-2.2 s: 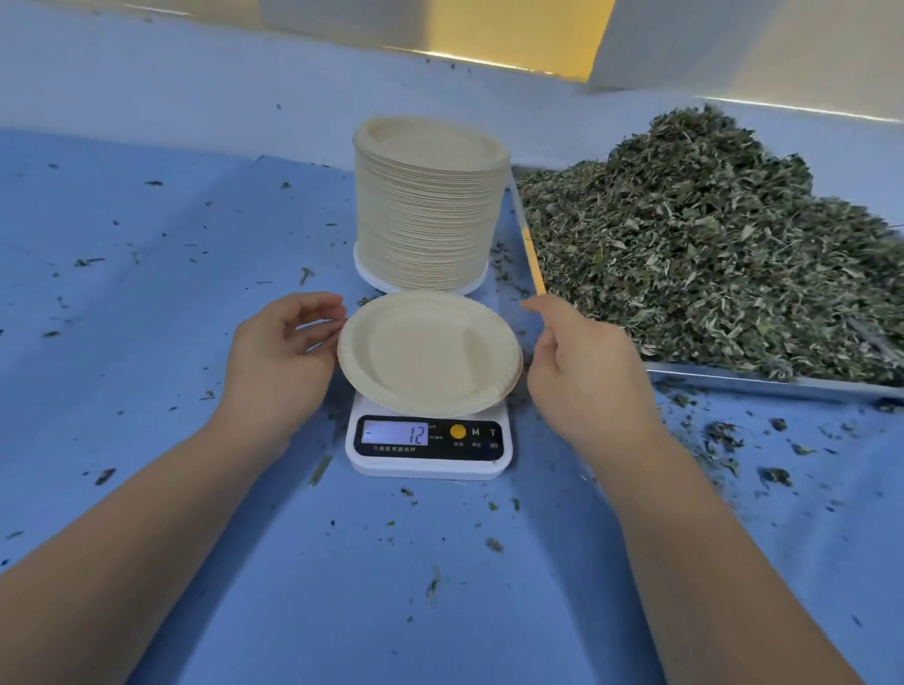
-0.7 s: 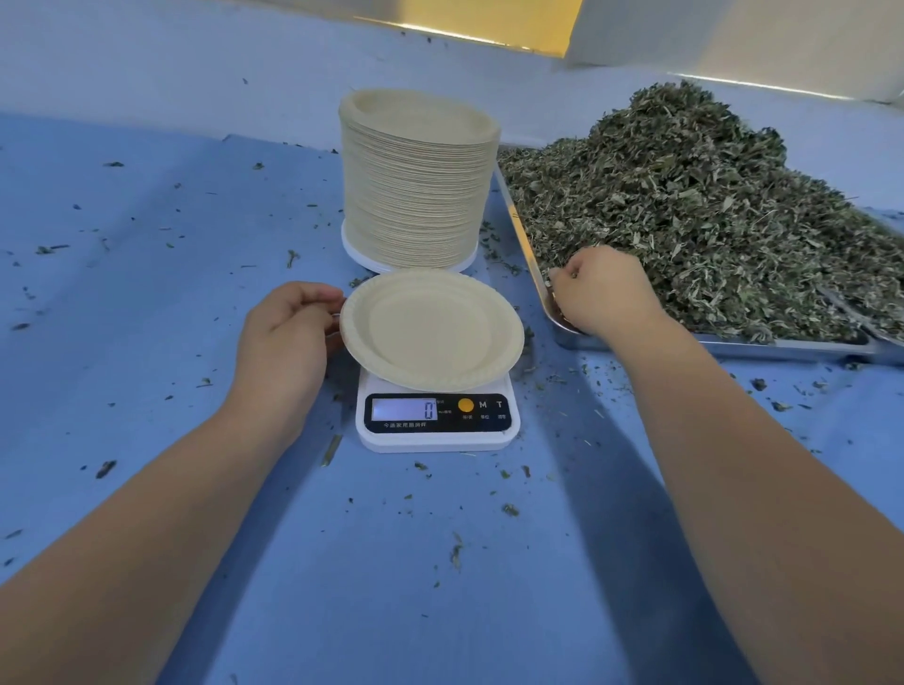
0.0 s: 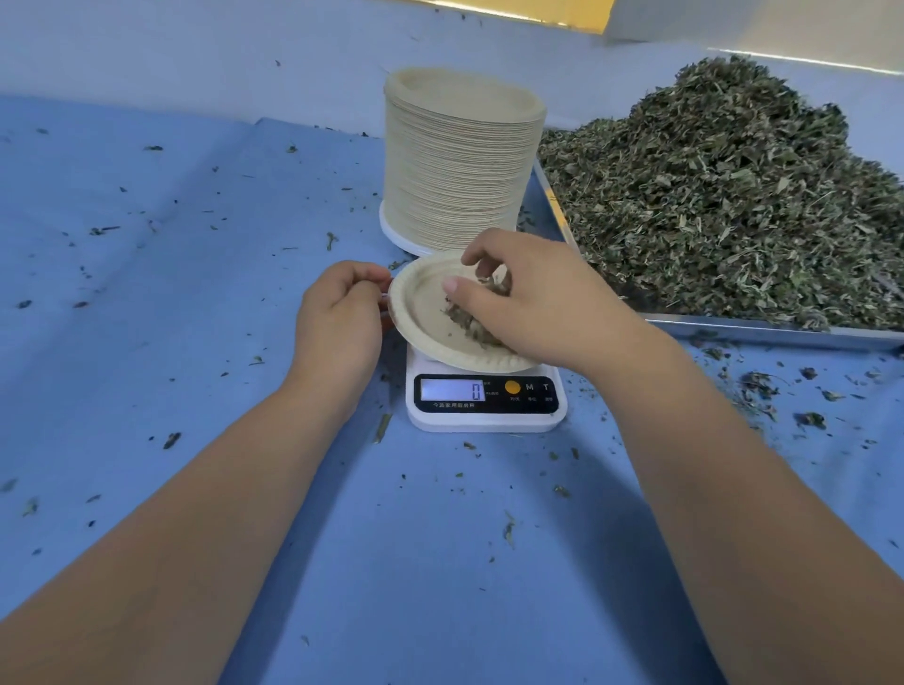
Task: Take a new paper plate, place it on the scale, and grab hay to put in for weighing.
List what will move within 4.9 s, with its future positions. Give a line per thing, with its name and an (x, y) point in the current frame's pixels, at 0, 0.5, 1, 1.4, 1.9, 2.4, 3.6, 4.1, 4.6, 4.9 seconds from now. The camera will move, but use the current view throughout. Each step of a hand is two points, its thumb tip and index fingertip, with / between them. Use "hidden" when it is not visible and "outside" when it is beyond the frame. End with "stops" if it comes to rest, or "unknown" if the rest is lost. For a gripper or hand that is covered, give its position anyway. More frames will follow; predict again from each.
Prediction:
beige paper plate: (463, 312) (463, 312) (463, 312) (463, 312) (463, 312) (463, 312) (463, 312) (463, 312) (453, 306) (328, 296)
portion of dried green hay: (477, 311) (487, 318) (487, 318) (487, 318) (487, 318) (487, 318) (487, 318) (487, 318) (456, 307) (318, 297)
left hand: (364, 298)/(390, 281) (365, 297)/(393, 282) (367, 294)/(395, 279) (370, 294)/(400, 279) (372, 294)/(399, 278) (372, 293)/(402, 275) (374, 292)/(401, 279) (371, 292)/(400, 279) (370, 251)/(392, 256) (231, 252)/(265, 235)
right hand: (448, 275)/(462, 263) (607, 266)/(629, 289) (586, 250)/(607, 264) (564, 243)/(588, 271) (573, 243)/(602, 271) (595, 252)/(623, 294) (562, 251)/(551, 266) (556, 251)/(546, 271) (509, 261)/(517, 289) (371, 324)/(392, 326)

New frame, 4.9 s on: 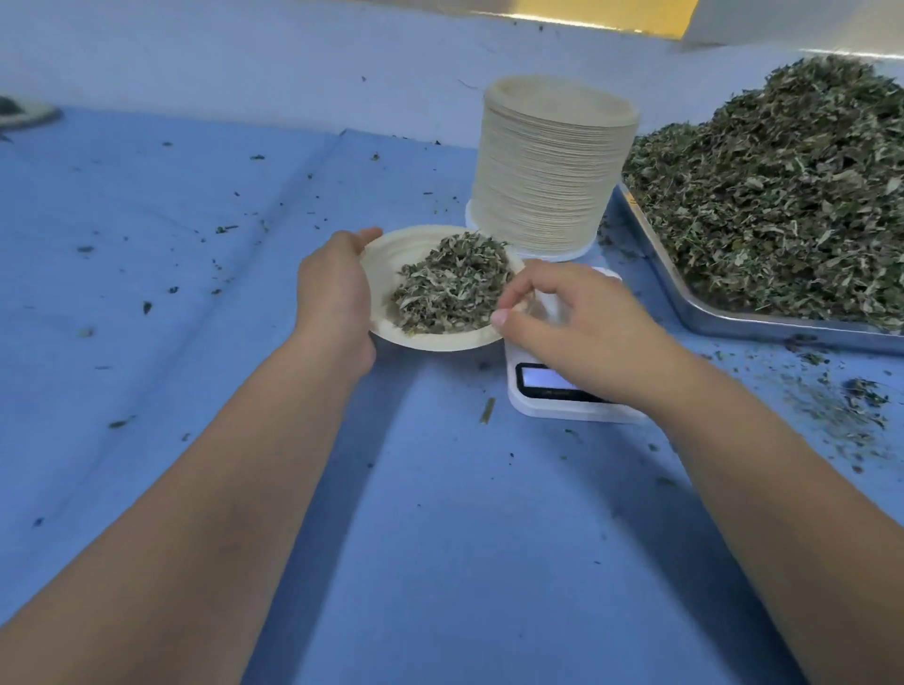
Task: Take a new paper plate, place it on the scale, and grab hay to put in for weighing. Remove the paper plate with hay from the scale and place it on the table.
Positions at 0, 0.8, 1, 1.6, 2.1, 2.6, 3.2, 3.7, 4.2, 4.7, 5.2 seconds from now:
beige paper plate: (441, 288) outside outside outside outside outside outside outside hidden hidden hidden
portion of dried green hay: (451, 285) outside outside outside outside outside outside hidden hidden hidden hidden
left hand: (358, 247)/(386, 233) outside outside outside outside outside outside (336, 236)/(366, 212) (574, 138)/(591, 112) (549, 139)/(566, 136) (546, 129)/(567, 130)
right hand: (495, 312)/(508, 315) outside outside outside outside outside outside (346, 250)/(335, 209) (694, 264)/(699, 234) (694, 279)/(700, 262) (687, 279)/(691, 269)

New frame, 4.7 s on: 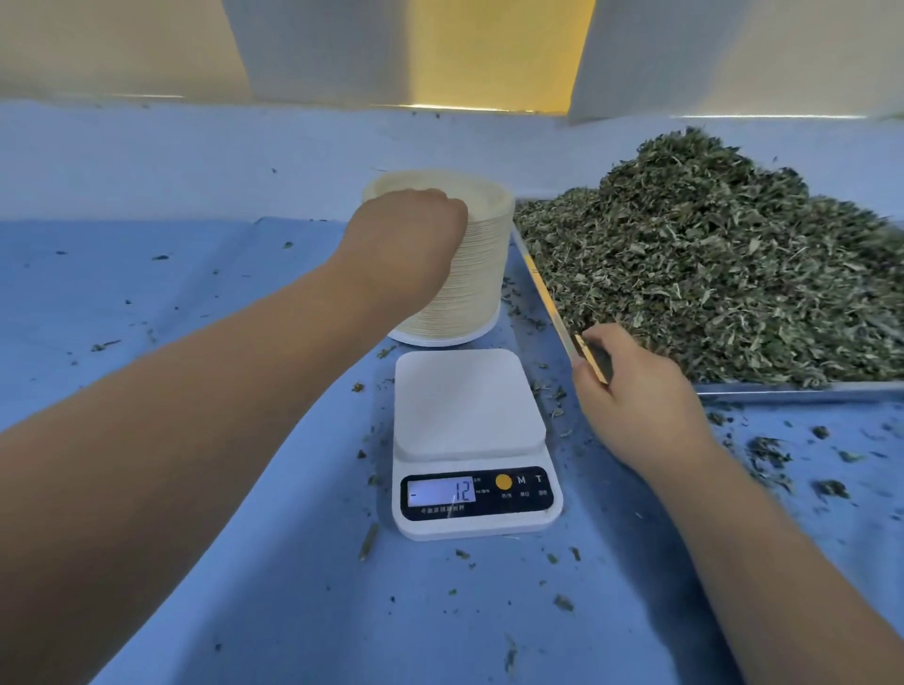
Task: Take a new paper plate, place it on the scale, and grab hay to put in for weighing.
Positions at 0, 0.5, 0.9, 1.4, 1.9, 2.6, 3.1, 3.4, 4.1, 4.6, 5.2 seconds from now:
beige paper plate: (439, 195) (438, 195) (441, 193) (448, 191) (507, 328) (463, 404) (463, 404) (466, 407) (458, 409) stops
left hand: (412, 235)/(433, 229) (410, 225)/(433, 223) (415, 220)/(431, 220) (413, 199)/(451, 155) (411, 330)/(419, 311) (364, 397)/(374, 342) (375, 365)/(378, 335) (394, 379)/(389, 332) (374, 362)/(391, 346) (370, 359)/(385, 346) (368, 358)/(384, 343)
right hand: (578, 356)/(585, 336) (572, 356)/(578, 343) (566, 358)/(572, 339) (562, 359)/(568, 337) (571, 372)/(583, 384) (563, 370)/(571, 350) (564, 372)/(575, 351) (565, 374)/(576, 351) (552, 339)/(579, 310) (581, 341)/(606, 365) (594, 336)/(602, 346)

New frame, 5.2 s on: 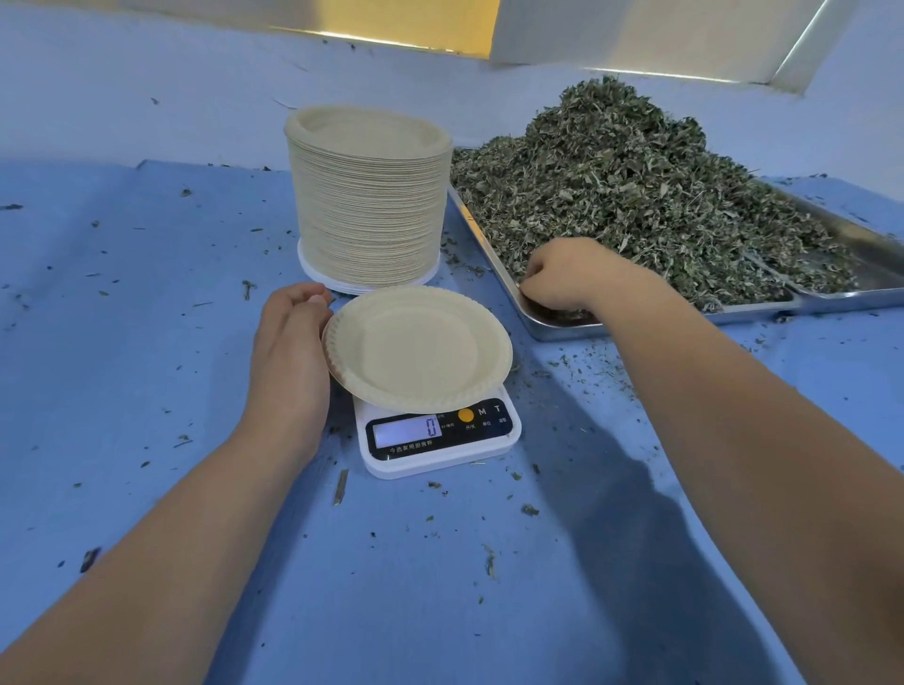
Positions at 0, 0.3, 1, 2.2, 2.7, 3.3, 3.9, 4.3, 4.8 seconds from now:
portion of dried green hay: hidden hidden hidden (428, 302) (419, 343) stops
right hand: (533, 278)/(539, 287) (510, 280)/(507, 277) (493, 268)/(518, 279) (401, 246)/(431, 289) (515, 250)/(498, 275) (519, 267)/(512, 296) (520, 270)/(514, 294) (520, 278)/(514, 294) (512, 258)/(516, 263)

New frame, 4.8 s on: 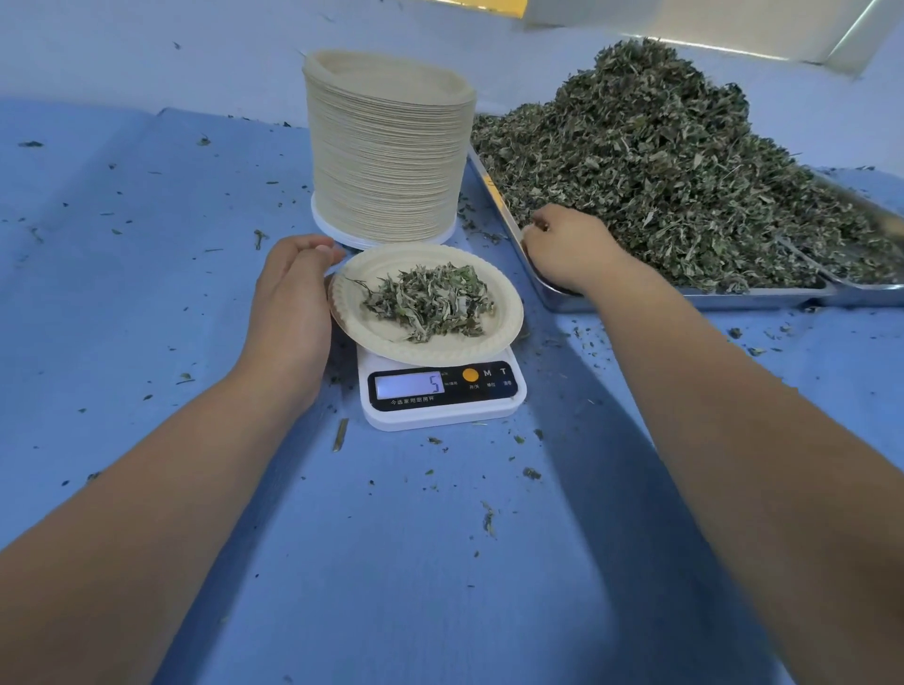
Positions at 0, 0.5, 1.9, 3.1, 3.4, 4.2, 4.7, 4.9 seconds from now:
right hand: (531, 225)/(535, 232) (502, 208)/(535, 262) (542, 222)/(561, 251) (375, 180)/(390, 227) (485, 137)/(474, 205) (525, 162)/(549, 224) (464, 208)/(458, 208) (400, 226)/(405, 219)

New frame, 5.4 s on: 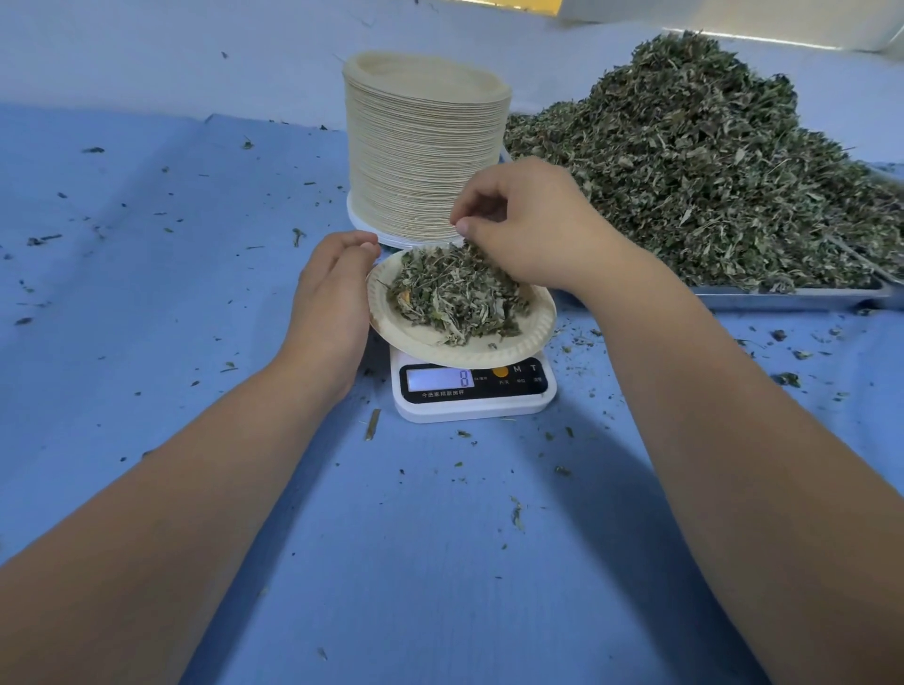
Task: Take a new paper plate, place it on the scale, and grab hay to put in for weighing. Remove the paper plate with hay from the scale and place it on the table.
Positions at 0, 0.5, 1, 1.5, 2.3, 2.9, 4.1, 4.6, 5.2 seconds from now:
beige paper plate: (460, 306) (460, 306) (460, 306) (460, 306) (460, 306) (460, 306) (416, 280) outside outside
portion of dried green hay: (458, 292) (458, 292) (458, 292) (458, 292) (458, 292) (458, 292) (410, 272) outside hidden
left hand: (371, 250)/(387, 240) (386, 287)/(392, 242) (376, 271)/(387, 242) (372, 270)/(383, 243) (385, 258)/(403, 231) (454, 269)/(457, 236) (326, 266)/(345, 223) outside unknown
right hand: (466, 218)/(454, 221) (591, 225)/(580, 231) (463, 298)/(452, 263) (482, 237)/(475, 231) (493, 231)/(491, 223) (470, 253)/(458, 246) (490, 270)/(497, 289) outside/(33, 381) outside

